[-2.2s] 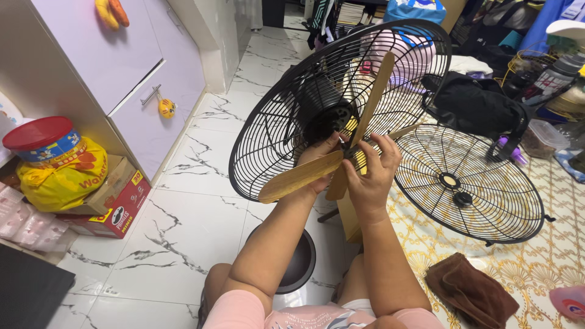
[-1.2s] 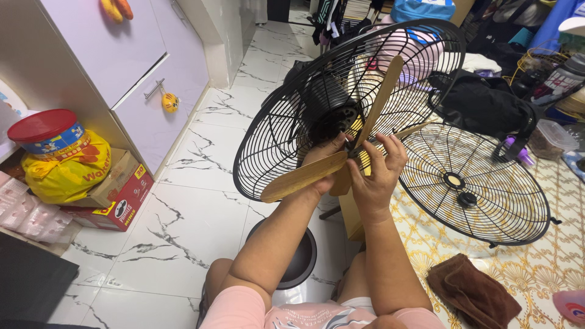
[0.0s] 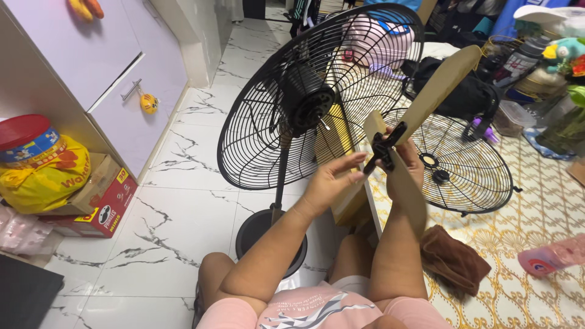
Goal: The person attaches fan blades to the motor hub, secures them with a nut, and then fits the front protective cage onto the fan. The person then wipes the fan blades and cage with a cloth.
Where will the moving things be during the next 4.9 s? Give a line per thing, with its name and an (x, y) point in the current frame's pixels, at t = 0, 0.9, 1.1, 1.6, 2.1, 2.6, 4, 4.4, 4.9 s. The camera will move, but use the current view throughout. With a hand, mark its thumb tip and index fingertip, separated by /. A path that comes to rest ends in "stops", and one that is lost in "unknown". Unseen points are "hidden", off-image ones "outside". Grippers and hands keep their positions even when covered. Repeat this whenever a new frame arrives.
wood-colored four-blade fan propeller: (384, 149) (403, 158) (393, 156) (390, 167) (408, 171) (402, 163) (329, 128) stops
left hand: (362, 177)/(366, 154) (350, 173)/(351, 154) (335, 162)/(339, 148) (375, 182)/(379, 162) (388, 187)/(398, 163) (377, 185)/(391, 164) (316, 117)/(325, 116) (314, 115)/(324, 114) (307, 146)/(313, 136)
right hand: (375, 159)/(390, 132) (399, 170)/(403, 147) (388, 170)/(399, 143) (398, 172)/(395, 151) (410, 185)/(401, 142) (398, 175)/(406, 145) (327, 136)/(336, 118) stops

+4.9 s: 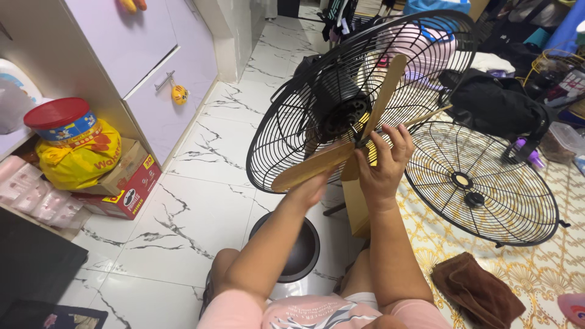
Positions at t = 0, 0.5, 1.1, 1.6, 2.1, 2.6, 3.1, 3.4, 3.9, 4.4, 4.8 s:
wood-colored four-blade fan propeller: (360, 142) (368, 144) (368, 142) (372, 141) (371, 141) (372, 150) (377, 149) (376, 151) (380, 154) stops
black pedestal fan with rear cage: (346, 115) (346, 115) (350, 116) (353, 115) (352, 118) stops
left hand: (337, 157)/(344, 148) (283, 68)/(268, 39) (340, 85)/(337, 58) (335, 85)/(335, 58) (337, 84)/(335, 59) (338, 86)/(336, 60) (337, 87)/(334, 60) (337, 88)/(334, 61) (336, 86)/(332, 59) (336, 88)/(332, 61) (335, 85)/(330, 55)
right hand: (356, 151)/(371, 135) (361, 152)/(377, 137) (360, 150)/(375, 134) (364, 150)/(379, 135) (364, 150)/(380, 132) (365, 156)/(380, 141) (367, 161)/(382, 144) (367, 160)/(382, 145) (369, 166)/(383, 149) stops

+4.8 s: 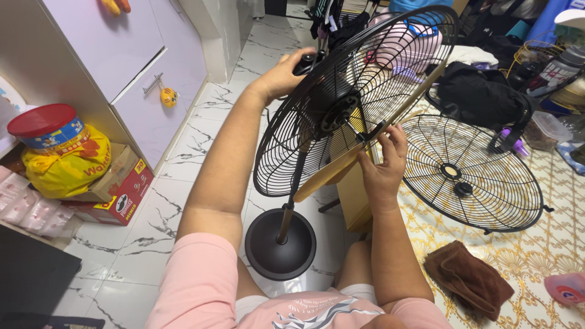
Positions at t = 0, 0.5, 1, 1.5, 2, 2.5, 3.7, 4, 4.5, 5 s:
wood-colored four-blade fan propeller: (370, 139) (377, 147) (383, 155) (374, 157) (372, 156) (371, 157) (371, 140) (383, 159) (395, 161) (447, 174)
black pedestal fan with rear cage: (338, 111) (332, 110) (325, 114) (325, 113) (329, 115) (339, 121) stops
left hand: (319, 77)/(312, 48) (240, 157)/(236, 147) (331, 127)/(342, 132) (332, 126)/(341, 131) (334, 126)/(344, 131) (349, 190)/(354, 165) (369, 171)/(354, 124) (376, 172)/(361, 136) (379, 189)/(365, 147) (419, 222)/(432, 190)
right hand: (360, 153)/(372, 135) (370, 160)/(383, 141) (377, 166)/(387, 149) (367, 170)/(381, 150) (365, 171)/(378, 149) (362, 168)/(380, 151) (385, 176)/(402, 148) (375, 176)/(398, 146) (388, 172)/(399, 153) (439, 184)/(450, 158)

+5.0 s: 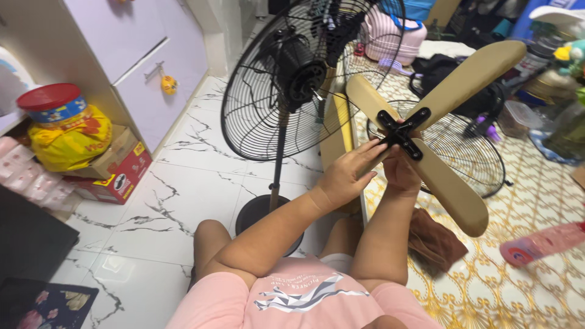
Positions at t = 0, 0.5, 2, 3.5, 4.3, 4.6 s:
wood-colored four-blade fan propeller: (399, 133) (407, 136) (341, 124) (323, 101) stops
black pedestal fan with rear cage: (305, 82) (305, 82) (305, 82) (299, 68) (302, 73) (302, 73)
left hand: (374, 174)/(383, 144) (379, 176)/(392, 146) (327, 149)/(329, 139) (307, 91)/(317, 89) stops
right hand: (396, 145)/(406, 123) (401, 149)/(405, 124) (335, 136)/(350, 112) (321, 113)/(332, 91) stops

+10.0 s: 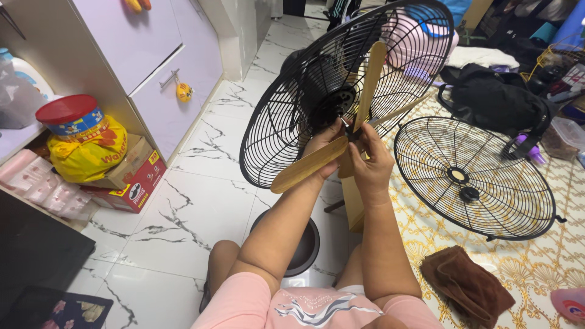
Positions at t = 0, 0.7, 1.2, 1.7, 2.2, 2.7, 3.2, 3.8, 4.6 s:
wood-colored four-blade fan propeller: (354, 135) (352, 134) (350, 132) (351, 134) (357, 138) (357, 132) (351, 125) (353, 123) (357, 130)
left hand: (336, 120)/(346, 123) (335, 119)/(346, 121) (336, 120)/(345, 121) (320, 154)/(329, 146) (236, 120)/(226, 103) (323, 84)/(317, 47) (327, 85)/(321, 53) (325, 86)/(318, 54) (236, 59)/(236, 37)
right hand: (349, 144)/(366, 124) (349, 144)/(364, 124) (347, 140)/(362, 121) (348, 140)/(361, 121) (352, 143)/(367, 124) (353, 140)/(368, 122) (348, 135)/(362, 116) (350, 137)/(364, 119) (361, 141)/(377, 124)

